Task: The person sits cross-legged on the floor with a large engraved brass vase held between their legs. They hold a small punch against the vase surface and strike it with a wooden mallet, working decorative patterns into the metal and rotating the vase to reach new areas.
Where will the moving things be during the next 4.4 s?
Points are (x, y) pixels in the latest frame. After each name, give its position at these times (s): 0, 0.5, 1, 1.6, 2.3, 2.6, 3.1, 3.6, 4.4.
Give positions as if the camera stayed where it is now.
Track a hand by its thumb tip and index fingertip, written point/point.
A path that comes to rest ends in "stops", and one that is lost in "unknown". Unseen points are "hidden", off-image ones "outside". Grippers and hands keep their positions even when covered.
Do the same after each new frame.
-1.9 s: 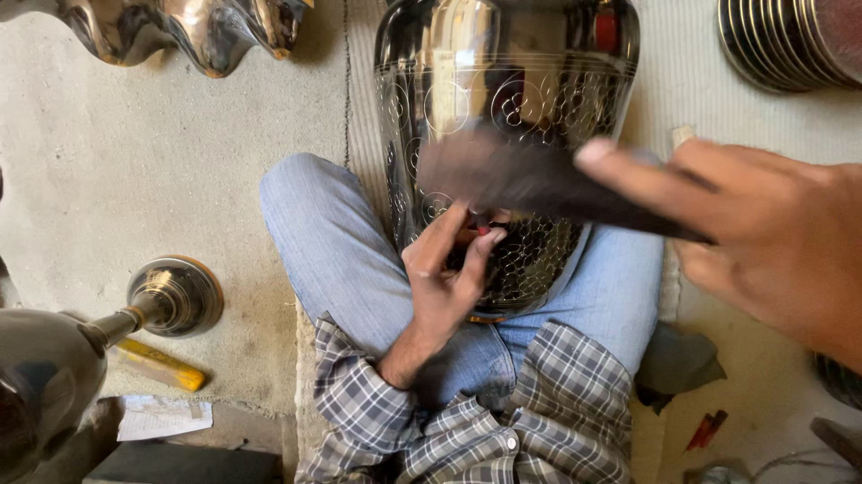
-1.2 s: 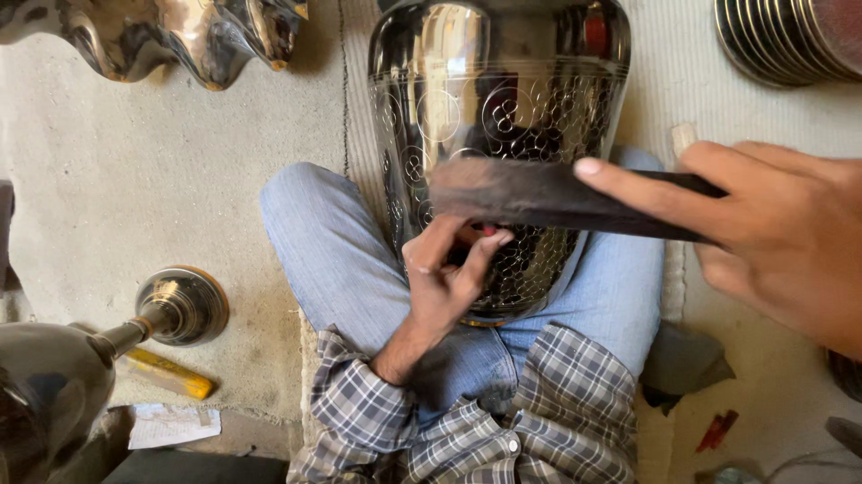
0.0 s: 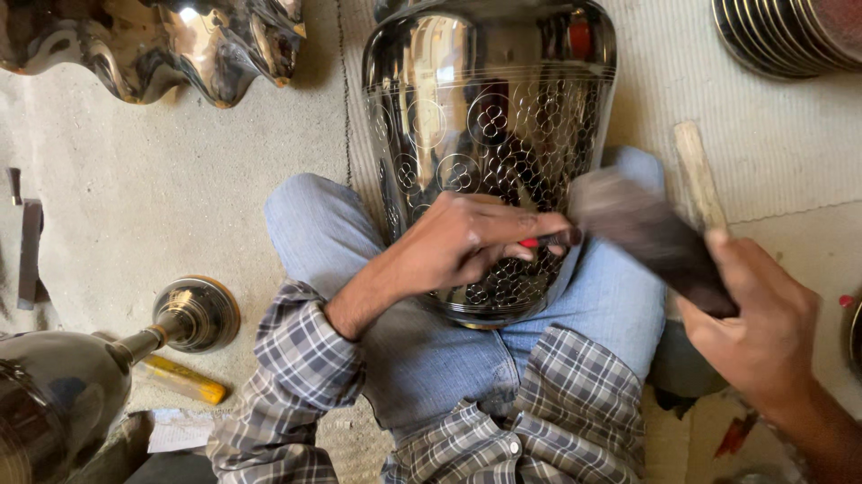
small punch with red band: (547, 241) (474, 218) (507, 225) (563, 246) (572, 229) (570, 259) (537, 225) (482, 217) (528, 219)
dark wooden mallet: (653, 242) (588, 177) (601, 208) (673, 261) (669, 286) (754, 328) (627, 244) (647, 184) (626, 213)
left hand: (507, 241)/(552, 228) (489, 229)/(467, 194) (510, 228)/(512, 204) (535, 245)/(574, 236) (545, 241)/(586, 221) (536, 267)/(587, 250) (513, 225)/(552, 210) (497, 229)/(480, 196) (522, 235)/(543, 192)
right hand: (680, 290)/(709, 236) (681, 241)/(647, 163) (684, 259)/(659, 175) (656, 323)/(717, 265) (645, 333)/(702, 291) (653, 331)/(737, 312) (663, 300)/(715, 238) (697, 253)/(729, 170) (669, 283)/(680, 195)

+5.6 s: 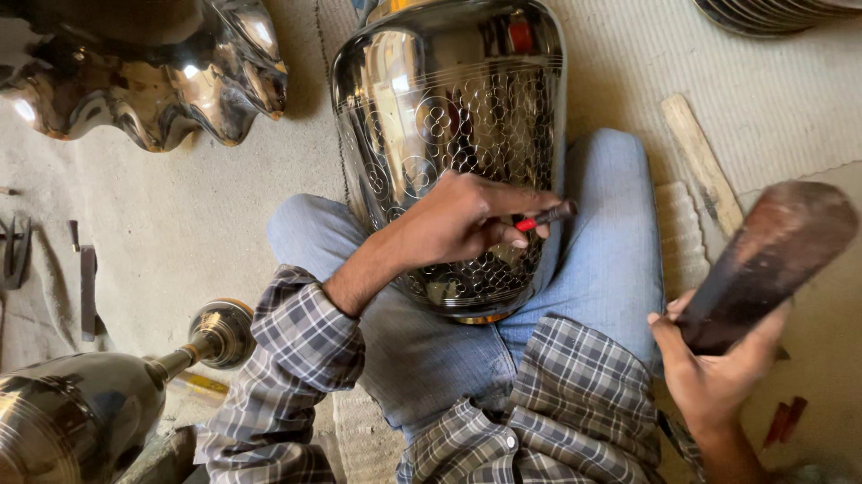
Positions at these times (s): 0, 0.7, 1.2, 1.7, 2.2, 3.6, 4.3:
small punch with red band: (543, 218) (551, 258) (551, 256) (376, 157) (477, 69) (480, 101) (576, 137)
dark wooden mallet: (761, 269) (639, 279) (667, 287) (759, 306) (756, 199) (643, 47) (793, 164)
left hand: (523, 237)/(554, 212) (524, 262)/(568, 249) (515, 254)/(569, 244) (399, 166)/(394, 147) (495, 100)/(476, 29) (501, 113)/(474, 51) (542, 164)/(610, 106)
right hand: (657, 315)/(770, 275) (628, 326)/(684, 283) (635, 321)/(681, 288) (639, 298)/(666, 299) (667, 268)/(695, 251) (762, 67)/outside (692, 227)/(762, 172)

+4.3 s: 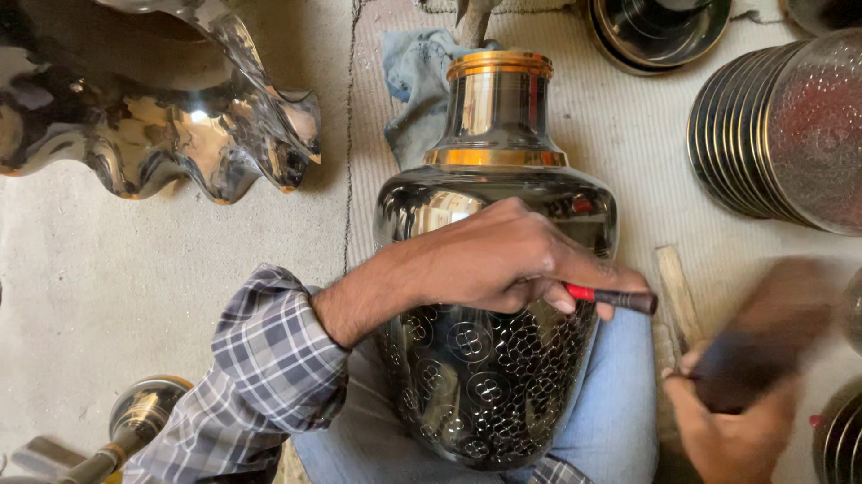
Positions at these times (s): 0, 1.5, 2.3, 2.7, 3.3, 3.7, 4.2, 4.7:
small punch with red band: (607, 297) (491, 241) (598, 286) (597, 312) (573, 251) (514, 248) (483, 245) (568, 256)
dark wooden mallet: (765, 336) (675, 155) (703, 312) (688, 336) (770, 243) (639, 218) (640, 177) (708, 247)
left hand: (565, 308)/(650, 285) (513, 256)/(490, 207) (559, 291)/(619, 270) (546, 288)/(629, 288) (547, 262)/(586, 230) (522, 256)/(514, 208) (509, 263)/(473, 215) (547, 270)/(573, 234)
right hand: (671, 368)/(739, 336) (747, 249)/(694, 176) (703, 374)/(751, 327) (673, 372)/(721, 345) (749, 335)/(768, 289) (757, 252)/(720, 170) (767, 219)/(660, 165) (765, 316)/(770, 270)

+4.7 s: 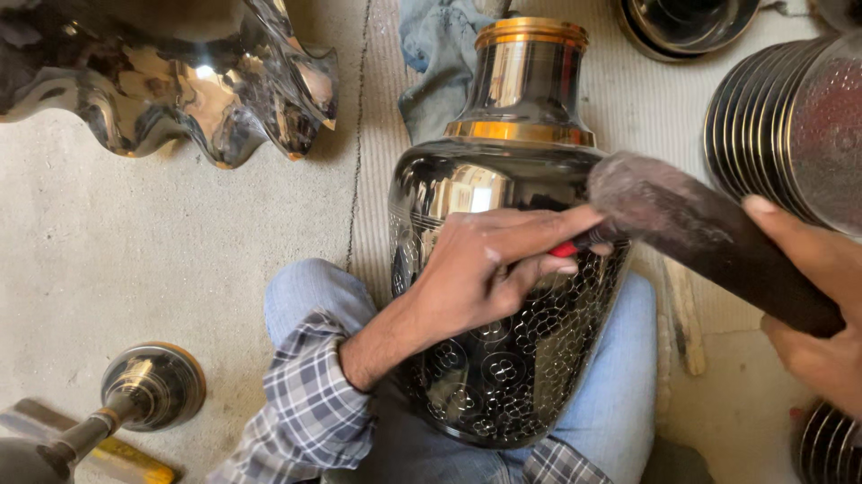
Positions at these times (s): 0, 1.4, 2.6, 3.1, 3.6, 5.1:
small punch with red band: (583, 242) (613, 330) (621, 300) (612, 321) (501, 227) (598, 291)
dark wooden mallet: (711, 242) (744, 424) (758, 422) (773, 430) (793, 263) (700, 311)
left hand: (560, 255)/(592, 219) (561, 314)/(640, 329) (584, 297)/(660, 300) (570, 318)/(645, 321) (524, 256)/(499, 197) (551, 286)/(614, 278)
right hand: (760, 312)/(771, 267) (716, 391)/(759, 384) (655, 411)/(669, 418) (680, 403)/(699, 414) (710, 325)/(794, 286) (718, 368)/(759, 317)

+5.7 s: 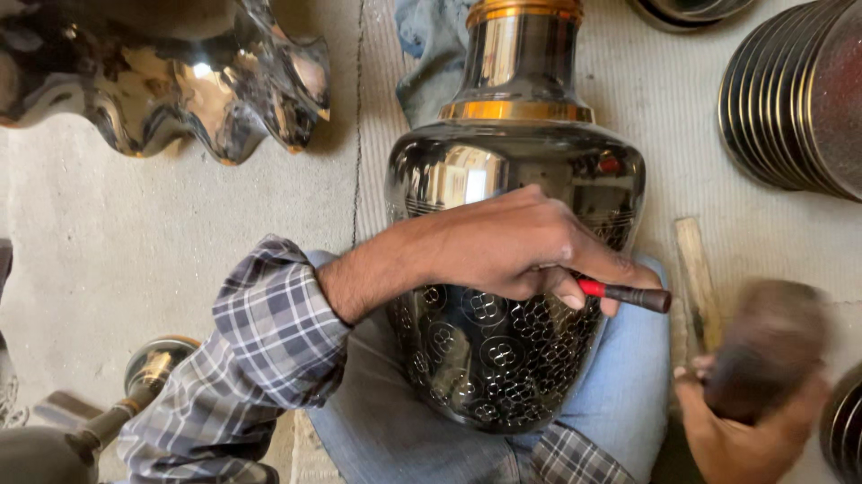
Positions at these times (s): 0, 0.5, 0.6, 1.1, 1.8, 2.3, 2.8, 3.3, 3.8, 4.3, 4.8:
small punch with red band: (622, 293) (602, 254) (524, 219) (501, 252) (606, 296) (618, 303) (588, 254) (503, 244) (603, 270) (613, 306) (625, 296)
dark wooden mallet: (765, 352) (702, 306) (722, 296) (644, 221) (809, 353) (773, 362) (757, 249) (801, 168) (751, 288) (684, 348) (735, 403)
left hand: (577, 291)/(660, 281) (562, 261)/(611, 231) (544, 246)/(544, 194) (519, 256)/(492, 222) (559, 284)/(620, 278) (558, 294)/(643, 291) (528, 261)/(593, 237) (528, 256)/(515, 219) (549, 269)/(604, 255) (558, 303)/(640, 298) (577, 299)/(655, 292)
right hand: (685, 371)/(770, 359) (689, 361)/(755, 320) (693, 351)/(755, 295) (784, 254)/(710, 200) (714, 369)/(755, 351) (690, 369)/(731, 370) (715, 326)/(754, 269) (731, 303)/(721, 206) (720, 348)/(746, 292) (666, 383)/(712, 376) (663, 383)/(724, 372)

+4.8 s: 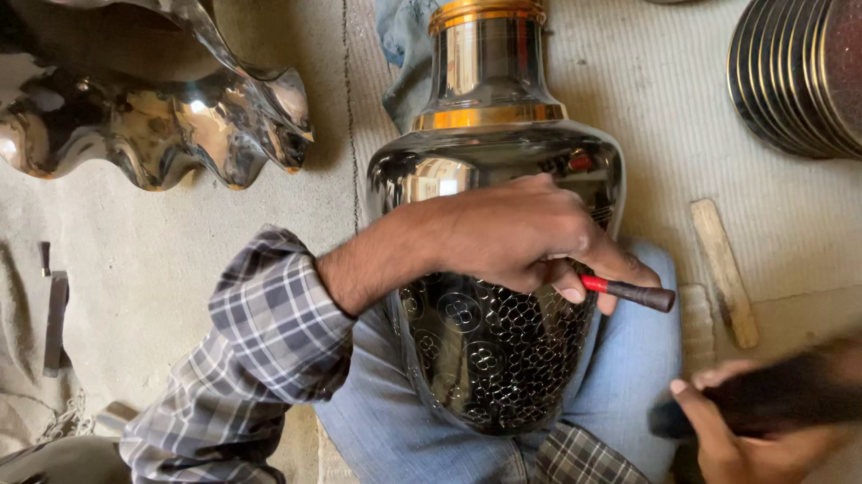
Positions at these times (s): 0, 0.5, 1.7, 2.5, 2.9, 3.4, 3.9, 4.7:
small punch with red band: (626, 290) (611, 261) (526, 216) (620, 304) (628, 302) (607, 230) (508, 225) (595, 239)
dark wooden mallet: (768, 397) (806, 288) (723, 190) (705, 346) (781, 419) (753, 242) (700, 121) (758, 253)
left hand: (578, 296)/(658, 285) (553, 259)/(612, 252) (535, 237)/(525, 188) (579, 303)/(658, 295) (579, 307)/(664, 303) (554, 241)/(610, 215) (519, 241)/(504, 196) (556, 247)/(604, 222)
right hand: (686, 378)/(754, 364) (710, 342)/(764, 294) (750, 269)/(773, 154) (676, 364)/(762, 343) (709, 379)/(760, 384) (747, 315)/(771, 294) (754, 230)/(756, 194) (767, 327)/(809, 301)

